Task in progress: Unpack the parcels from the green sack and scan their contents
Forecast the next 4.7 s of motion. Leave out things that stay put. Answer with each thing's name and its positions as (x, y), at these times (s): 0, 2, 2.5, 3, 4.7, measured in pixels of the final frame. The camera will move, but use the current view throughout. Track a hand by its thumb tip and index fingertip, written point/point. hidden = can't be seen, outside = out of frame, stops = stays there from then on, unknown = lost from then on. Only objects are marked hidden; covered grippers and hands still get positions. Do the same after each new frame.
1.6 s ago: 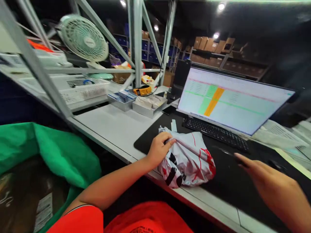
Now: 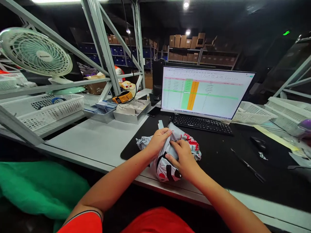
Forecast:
white and red plastic mailer bag: (169, 154) (151, 146) (132, 167) (160, 151) (160, 148)
taped brown cardboard box: hidden hidden hidden (162, 138) (159, 132)
left hand: (175, 130)/(171, 136) (149, 153)/(140, 148) (152, 153)/(152, 152) (164, 175)/(151, 145) (150, 144)/(148, 125)

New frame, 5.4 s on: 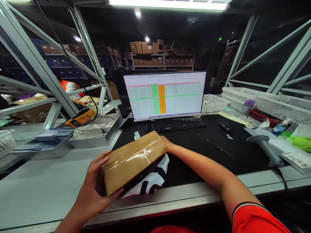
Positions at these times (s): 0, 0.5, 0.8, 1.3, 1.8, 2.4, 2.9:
white and red plastic mailer bag: (148, 180) (121, 185) (135, 194) (132, 203) stops
taped brown cardboard box: (134, 162) (127, 156) (125, 161) (110, 180) (108, 180) (107, 177) (107, 176)
black utility knife: (222, 150) (222, 150) (222, 150) (218, 147) (140, 143) (102, 161) (115, 155)
left hand: (122, 182)/(111, 157) (106, 156)/(111, 145) (121, 173)/(124, 154) (106, 207)/(108, 175) (111, 196)/(108, 177) (114, 187)/(108, 181) (114, 185)/(106, 183)
right hand: (151, 143)/(150, 144) (150, 185)/(152, 145) (160, 178)/(156, 157) (222, 152)/(219, 153) (156, 144)/(156, 143) (125, 153)/(125, 155) (135, 149)/(129, 146)

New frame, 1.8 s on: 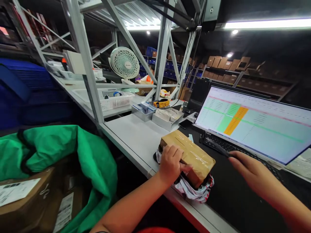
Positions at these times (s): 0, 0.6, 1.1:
black utility knife: (219, 148) (195, 143) (209, 146)
right hand: (231, 159)/(225, 158) (204, 147)/(200, 148) (216, 150)/(207, 144)

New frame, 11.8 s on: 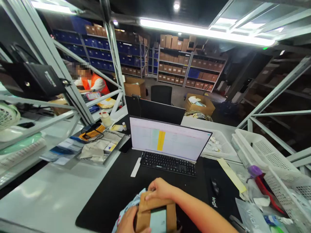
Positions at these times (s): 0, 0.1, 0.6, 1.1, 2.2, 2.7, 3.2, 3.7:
taped brown cardboard box: (155, 212) (152, 213) (135, 228) (139, 224) (138, 209) (141, 178) stops
pale blue product box: (158, 221) (158, 221) (158, 221) (158, 221) (174, 184) (158, 228) (157, 219) (151, 192)
right hand: (144, 201)/(148, 197) (139, 197)/(143, 191) outside (169, 225)/(166, 219) (186, 208)/(192, 187) (191, 231)/outside (208, 207)/(217, 194) unknown

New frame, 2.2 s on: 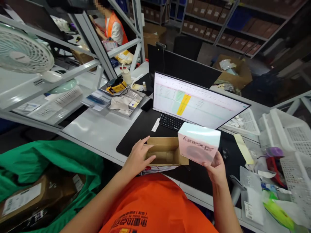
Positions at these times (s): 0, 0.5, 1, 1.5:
taped brown cardboard box: (164, 153) (172, 131) stops
pale blue product box: (198, 144) (193, 169) (185, 163) (176, 144)
left hand: (154, 156)/(154, 145) (169, 146)/(173, 143) (174, 158)/(174, 146) (169, 141)/(161, 137)
right hand: (204, 162)/(211, 150) (211, 177)/(205, 179) (222, 166)/(235, 160) unknown

